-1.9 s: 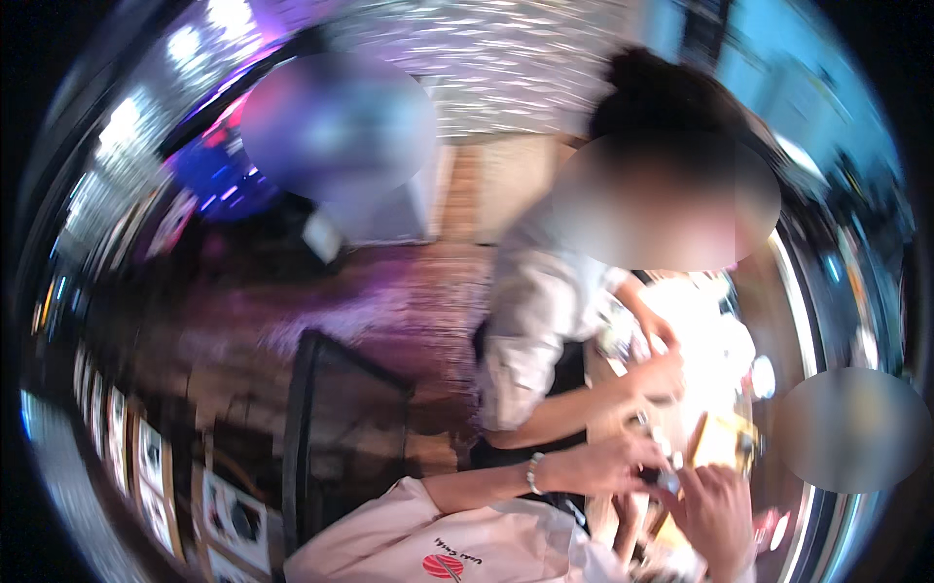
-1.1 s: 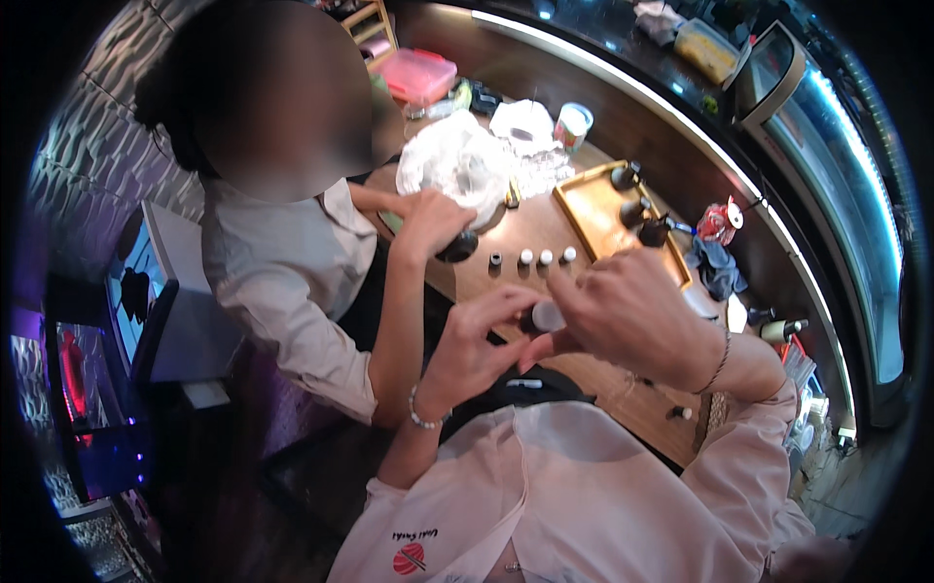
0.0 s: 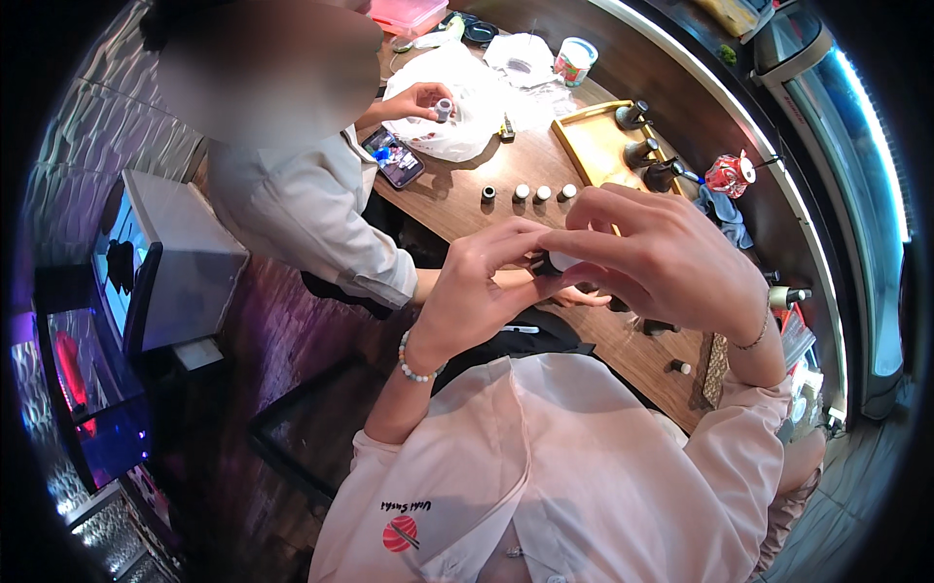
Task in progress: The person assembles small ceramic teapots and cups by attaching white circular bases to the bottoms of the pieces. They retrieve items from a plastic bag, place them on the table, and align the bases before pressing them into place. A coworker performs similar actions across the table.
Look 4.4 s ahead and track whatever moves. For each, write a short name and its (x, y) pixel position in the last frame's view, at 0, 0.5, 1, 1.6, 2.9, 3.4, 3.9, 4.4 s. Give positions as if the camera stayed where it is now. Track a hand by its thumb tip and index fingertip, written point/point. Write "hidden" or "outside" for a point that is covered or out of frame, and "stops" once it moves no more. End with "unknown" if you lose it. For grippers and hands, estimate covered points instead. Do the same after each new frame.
small dark bottle with white cap: (556, 261) (556, 261) (557, 258) (569, 248) (566, 254) (556, 259) (563, 236) (563, 234)
left hand: (558, 279)/(564, 246) (557, 281)/(565, 248) (558, 276)/(564, 242) (553, 273)/(563, 234) (550, 272)/(563, 233) (566, 278)/(567, 257) (549, 253)/(558, 220) (559, 258)/(566, 228)
right hand: (582, 283)/(546, 245) (591, 282)/(555, 242) (595, 272)/(552, 236) (605, 269)/(580, 224) (591, 275)/(581, 236) (558, 268)/(581, 245) (579, 254)/(568, 225) (581, 261)/(562, 218)

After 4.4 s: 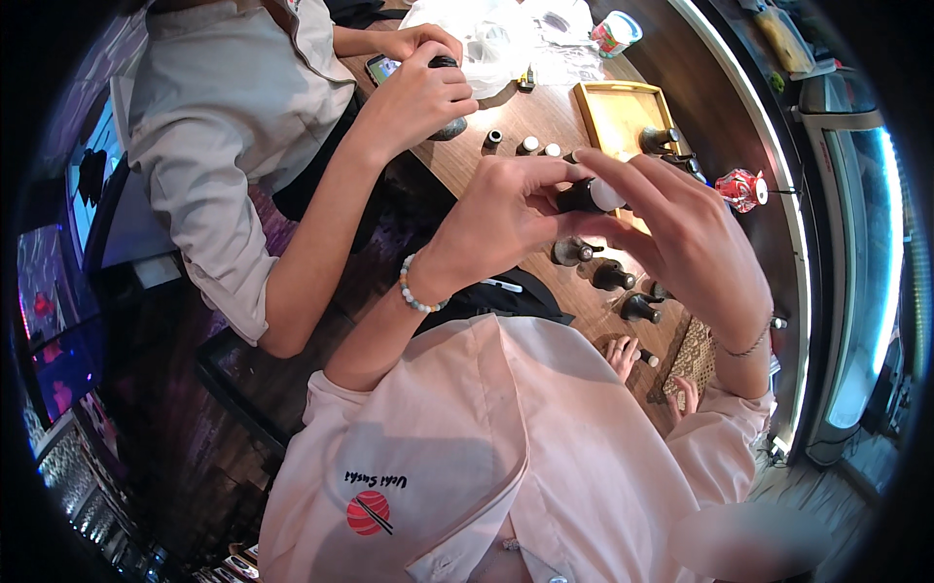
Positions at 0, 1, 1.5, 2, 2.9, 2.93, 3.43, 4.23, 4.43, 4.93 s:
small dark bottle with white cap: (588, 195) (595, 194) (583, 198) (579, 208) (529, 228) (528, 228) (526, 207) (494, 217) (493, 219) (473, 206)
left hand: (574, 220)/(588, 189) (582, 217)/(599, 170) (570, 220)/(589, 184) (573, 227)/(584, 187) (571, 252)/(561, 231) (569, 248)/(561, 228) (565, 222)/(553, 203) (533, 226)/(517, 217) (532, 221)/(507, 220) (518, 208)/(495, 205)
right hand: (604, 229)/(599, 177) (602, 214)/(616, 180) (604, 221)/(605, 189) (584, 227)/(595, 190) (567, 254)/(579, 230) (564, 251)/(579, 229) (554, 226)/(572, 201) (518, 237)/(533, 217) (500, 237)/(527, 224) (489, 218)/(508, 206)

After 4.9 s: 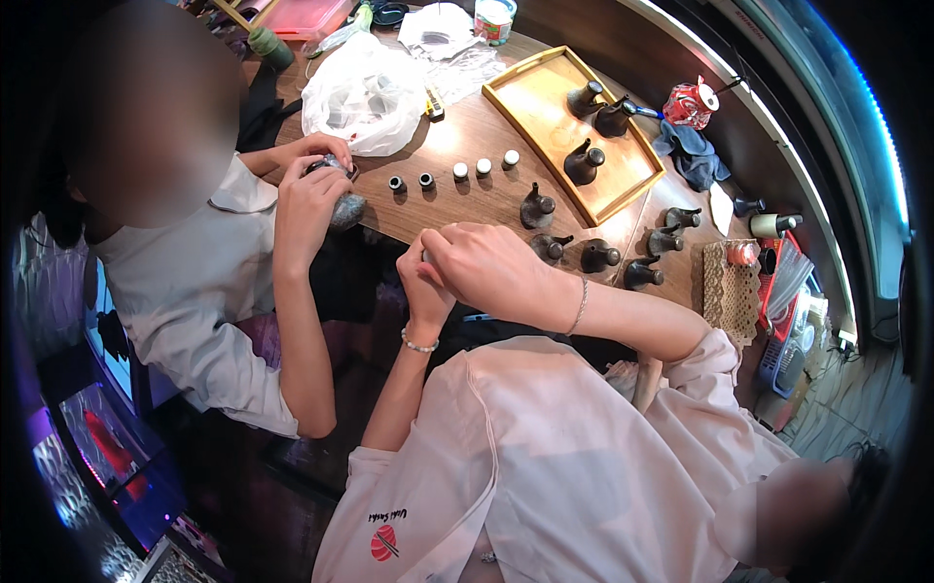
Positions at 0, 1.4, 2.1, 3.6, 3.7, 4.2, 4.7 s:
small dark bottle with white cap: (428, 257) hidden hidden (483, 143) stops
open white plastic bag with red lettering: (365, 96) (356, 82) (378, 90) (402, 85) (409, 84) stops
left hand: (462, 243)/(443, 249) (426, 285)/(419, 280) (423, 282)/(419, 279) (422, 299)/(416, 300) (429, 298)/(422, 300) (437, 300)/(427, 297) (438, 305)/(425, 299)
right hand: (431, 271)/(445, 252) (403, 110)/(400, 104) (429, 147)/(404, 137) (421, 94)/(419, 53) (423, 96)/(429, 54) (417, 87)/(438, 79) (386, 120)/(371, 101)

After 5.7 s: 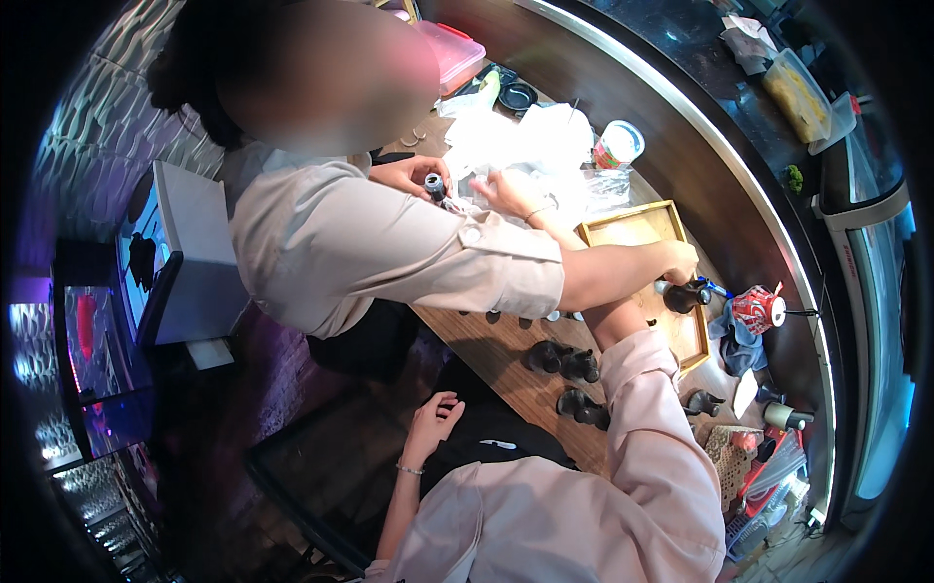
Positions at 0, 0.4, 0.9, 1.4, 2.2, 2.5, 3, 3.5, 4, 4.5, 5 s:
open white plastic bag with red lettering: (514, 163) (509, 181) (495, 180) (513, 195) (511, 202) stops
wooden cabinet door: hidden hidden hidden hidden hidden hidden hidden hidden hidden (533, 406) (504, 400)
left hand: (463, 406)/(454, 394) (460, 406)/(452, 395) (458, 407)/(450, 397) (460, 405)/(451, 397) (464, 402)/(456, 392) (468, 400)/(461, 398) (466, 410)/(455, 408) (419, 450)/(417, 443) (393, 478)/(390, 469) (387, 478)/(384, 470) (376, 464)/(374, 457)
right hand: (490, 203)/(488, 184) (493, 181)/(493, 167) (497, 180)/(484, 176) (484, 232)/(492, 188) (522, 161)/(528, 153) (555, 169)/(550, 154) (542, 425)/(530, 428) outside outside (475, 387)/(491, 371) (455, 400)/(478, 383)

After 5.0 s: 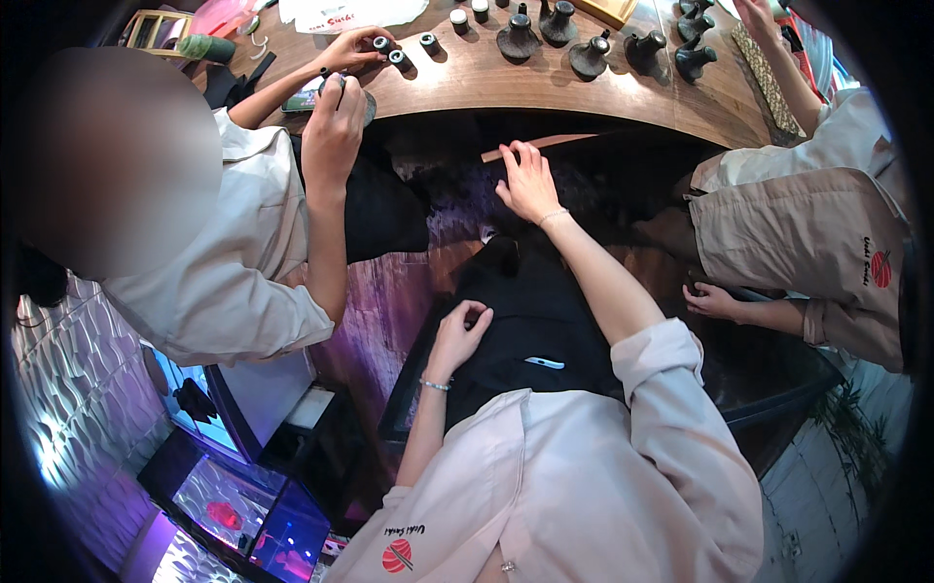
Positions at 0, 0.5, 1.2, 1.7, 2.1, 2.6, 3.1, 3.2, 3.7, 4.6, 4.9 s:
wooden cabinet door: (543, 146) (603, 196) (626, 205) (641, 214) (645, 210) (649, 196) (628, 180) stops
wooden cabinet door: hidden hidden hidden hidden hidden (418, 116) (442, 111) (440, 124) (428, 150) (416, 158) (419, 164)
knotted white plastic bag: hidden hidden hidden hidden hidden hidden (592, 71) (592, 71) (582, 22) (575, 32) (588, 27)
left hand: (489, 311)/(482, 310) (461, 269)/(450, 261) (561, 377)/(557, 375) (547, 314)/(530, 305) (519, 224)/(507, 207) (461, 102)/(405, 123) (480, 117)/(428, 126) (478, 129)/(423, 137) (469, 146)/(425, 146) (474, 154)/(436, 155) (480, 160)/(446, 156)
right hand: (502, 185)/(504, 148) (564, 258)/(575, 250) (608, 254)/(612, 255) (639, 265)/(640, 266) (651, 264)/(648, 265) (689, 244)/(693, 242) (663, 200)/(656, 196) (637, 174)/(632, 171) (571, 1)/outside (577, 28)/(608, 18) (571, 33)/(593, 20)

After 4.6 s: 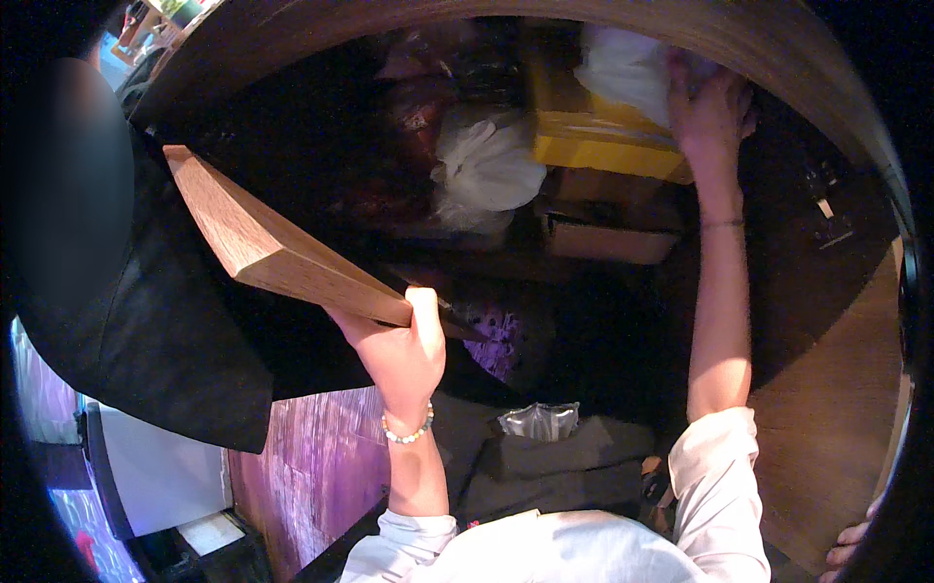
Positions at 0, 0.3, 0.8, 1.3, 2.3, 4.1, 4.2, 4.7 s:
wooden cabinet door: (277, 255) (278, 271) (277, 287) (275, 283) (294, 260) (328, 159) (341, 144) (324, 191)
knotted white plastic bag: (649, 70) (668, 72) (659, 68) (682, 71) (663, 111) (678, 318) (679, 318) (638, 376)
left hand: (413, 284)/(329, 264) (423, 299)/(352, 274) (408, 300)/(360, 295) (417, 299)/(355, 285) (421, 280)/(329, 258) (445, 206)/(344, 179) (436, 199)/(353, 171) (447, 179)/(357, 186)
right hand: (653, 62)/(699, 51) (641, 86)/(675, 67) (626, 66)/(644, 31) (630, 51)/(647, 17) (697, 158)/(695, 124) (693, 415)/(729, 429) (698, 424)/(727, 437) (702, 456)/(744, 445)

